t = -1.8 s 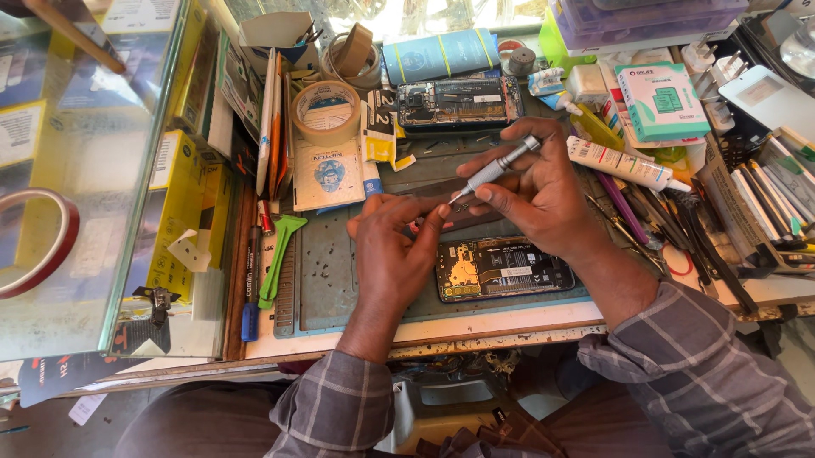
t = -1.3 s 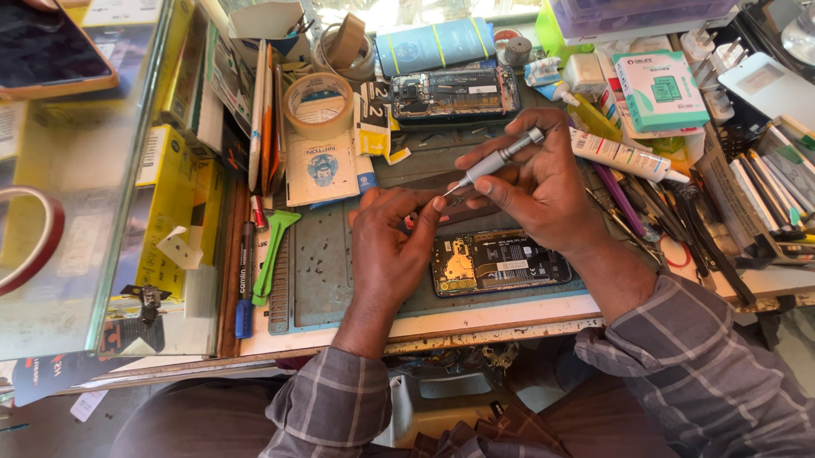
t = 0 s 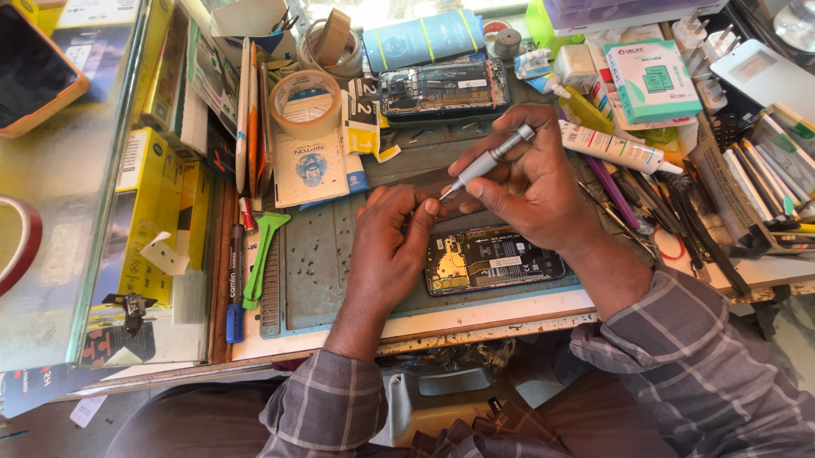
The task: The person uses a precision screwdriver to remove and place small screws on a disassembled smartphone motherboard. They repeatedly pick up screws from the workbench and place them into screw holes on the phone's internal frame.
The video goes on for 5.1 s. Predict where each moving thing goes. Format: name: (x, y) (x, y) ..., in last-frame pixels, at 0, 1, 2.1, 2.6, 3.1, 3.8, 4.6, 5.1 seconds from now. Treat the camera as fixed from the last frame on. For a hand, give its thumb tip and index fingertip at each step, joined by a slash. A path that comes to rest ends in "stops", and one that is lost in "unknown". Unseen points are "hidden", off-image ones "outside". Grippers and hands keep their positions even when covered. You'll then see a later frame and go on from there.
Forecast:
silver precision screwdriver: (488, 162) (599, 196) (594, 249) (594, 244) (593, 246) (595, 251) (619, 245) (586, 262)
left hand: (435, 201)/(437, 216) (497, 275)/(476, 212) (492, 300)/(474, 223) stops
right hand: (477, 181)/(501, 125) (574, 221)/(605, 157) (579, 275)/(597, 213) (576, 266)/(590, 200) (578, 267)/(588, 202) (583, 264)/(593, 202) (601, 254)/(612, 208) (563, 273)/(587, 271)

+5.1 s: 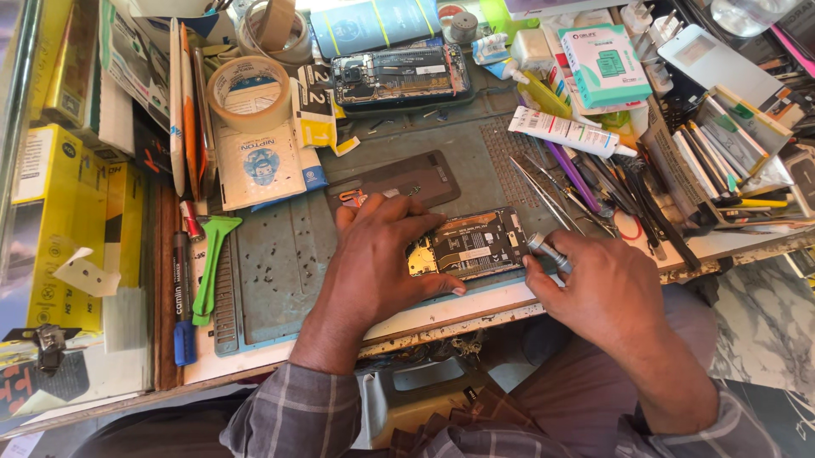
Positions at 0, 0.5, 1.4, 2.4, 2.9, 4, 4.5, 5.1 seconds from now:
silver precision screwdriver: (550, 252) (558, 247) (454, 144) (450, 157) (451, 161) (556, 180) (552, 179) (547, 179)
left hand: (461, 299)/(439, 222) (461, 298)/(439, 221) (409, 221)/(405, 189) (407, 218)/(405, 202) (407, 220)/(408, 210) (459, 287)/(437, 224) stops
right hand: (529, 264)/(551, 260) (534, 253)/(553, 254) (440, 158)/(436, 142) (443, 172)/(436, 154) (439, 180)/(433, 163) (540, 197)/(567, 137) (533, 198)/(553, 142) (530, 196)/(535, 141)

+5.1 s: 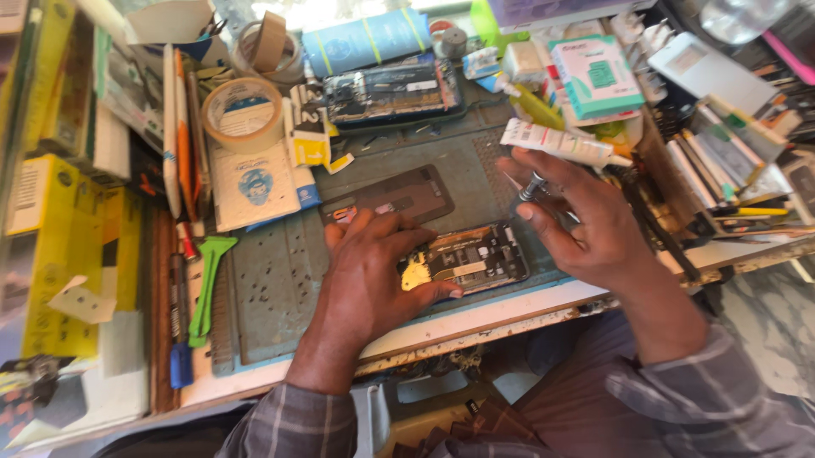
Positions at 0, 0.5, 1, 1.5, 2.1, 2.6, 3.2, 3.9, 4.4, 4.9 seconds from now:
silver precision screwdriver: (531, 191) (524, 196) (525, 198) (537, 191) (585, 170) (556, 227) (558, 223) (569, 216) (521, 167) (434, 156)
opened black smartphone with gold shield: (462, 263) (461, 263) (463, 262) (462, 262) (465, 263) (469, 268) (473, 269) (470, 266) (466, 266) (449, 274)
left hand: (451, 298)/(427, 239) (451, 296)/(427, 238) (451, 295)/(426, 240) (451, 292)/(429, 238) (469, 319)/(441, 224) (469, 317)/(453, 228) (463, 312)/(453, 228) (466, 317)/(444, 228) (471, 310)/(441, 231) (364, 227)/(372, 202)
right hand: (515, 208)/(518, 154) (509, 220)/(510, 159) (510, 221)/(517, 155) (509, 217)/(527, 156) (548, 193)/(564, 130) (529, 246)/(522, 238) (531, 250)/(530, 240) (539, 226)/(529, 219) (507, 193)/(519, 163) (427, 176)/(429, 154)

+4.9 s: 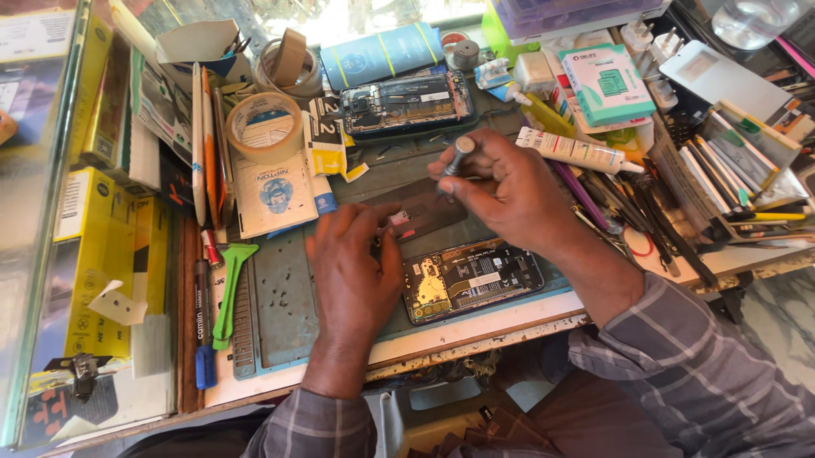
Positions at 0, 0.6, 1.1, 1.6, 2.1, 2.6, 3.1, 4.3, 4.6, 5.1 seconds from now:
silver precision screwdriver: (455, 165) (441, 176) (440, 181) (436, 180) (433, 221) (420, 231) (421, 231) (430, 230) (441, 214) (462, 177)
left hand: (387, 232)/(395, 208) (407, 237)/(397, 219) (402, 232)/(402, 225) (410, 235)/(408, 229) (385, 222)/(391, 211) (380, 225)/(389, 216) (379, 228)/(386, 215) (398, 217)/(391, 212) (387, 204)/(384, 206) (405, 216)/(407, 215)
right hand: (447, 184)/(450, 164) (433, 194)/(435, 172) (438, 195)/(439, 167) (436, 194)/(445, 118) (431, 237)/(418, 178) (420, 253)/(401, 193) (412, 252)/(392, 193) (423, 248)/(404, 194) (434, 228)/(424, 171) (457, 187)/(474, 121)

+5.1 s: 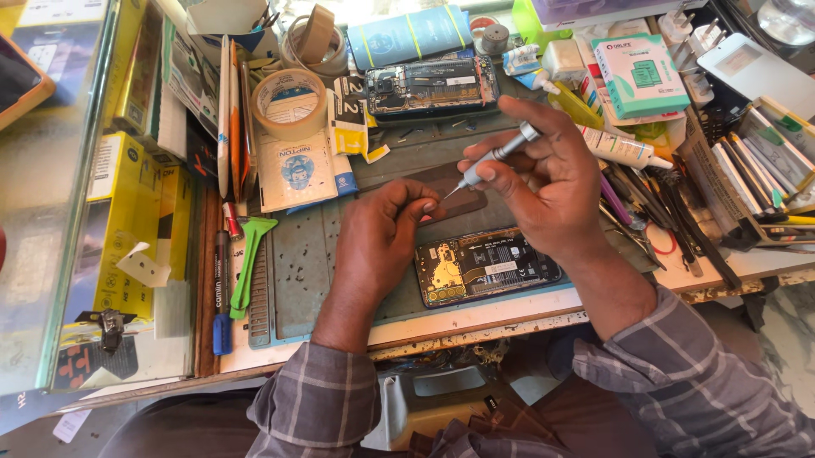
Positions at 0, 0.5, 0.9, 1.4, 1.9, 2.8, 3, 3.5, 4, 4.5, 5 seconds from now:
silver precision screwdriver: (490, 160) (488, 164) (482, 164) (480, 163) (490, 171) (481, 228) (475, 232) (462, 234) (475, 232) stops
left hand: (428, 198)/(430, 198) (425, 196)/(437, 202) (425, 195)/(434, 203) (429, 198)/(434, 207) (434, 199)/(436, 205) (413, 197)/(419, 191) (413, 198)/(419, 192) (407, 198)/(411, 191) (410, 201)/(409, 193) (421, 200)/(420, 197) (422, 197)/(416, 198)
right hand: (484, 171)/(507, 102) (480, 177)/(502, 110) (477, 178)/(495, 112) (477, 176)/(495, 109) (473, 188)/(497, 128) (471, 239)/(471, 183) (465, 244)/(461, 192) (459, 257)/(443, 200) (472, 250)/(458, 190) (463, 260)/(450, 198) (465, 258)/(455, 191)

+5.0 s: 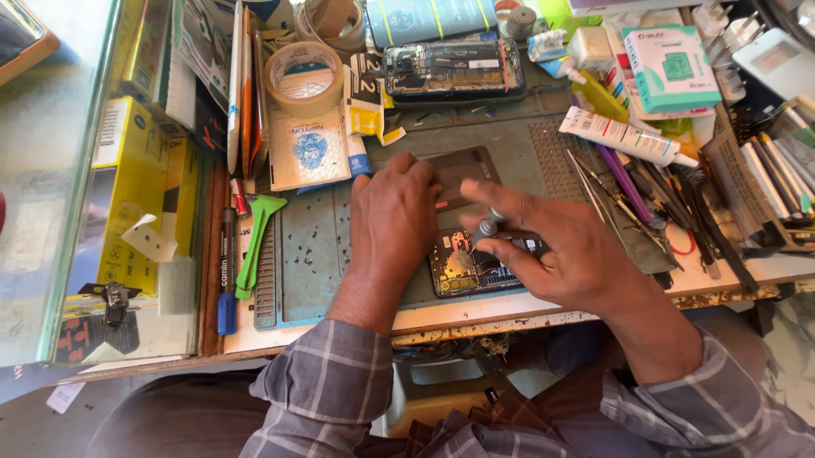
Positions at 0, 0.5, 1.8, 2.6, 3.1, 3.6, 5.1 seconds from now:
silver precision screwdriver: (488, 228) (494, 224) (519, 157) (502, 155) (497, 189) (460, 237) (460, 244)
left hand: (435, 187)/(429, 187) (438, 189)/(438, 186) (447, 188)/(447, 193) (453, 200)/(446, 201) (440, 184)/(447, 158) (420, 177)/(419, 152) (423, 192)/(420, 181)
right hand: (480, 251)/(474, 181) (485, 246)/(484, 184) (501, 176)/(541, 108) (494, 174)/(510, 85) (482, 206)/(498, 128) (452, 259)/(444, 197) (451, 264)/(436, 209)

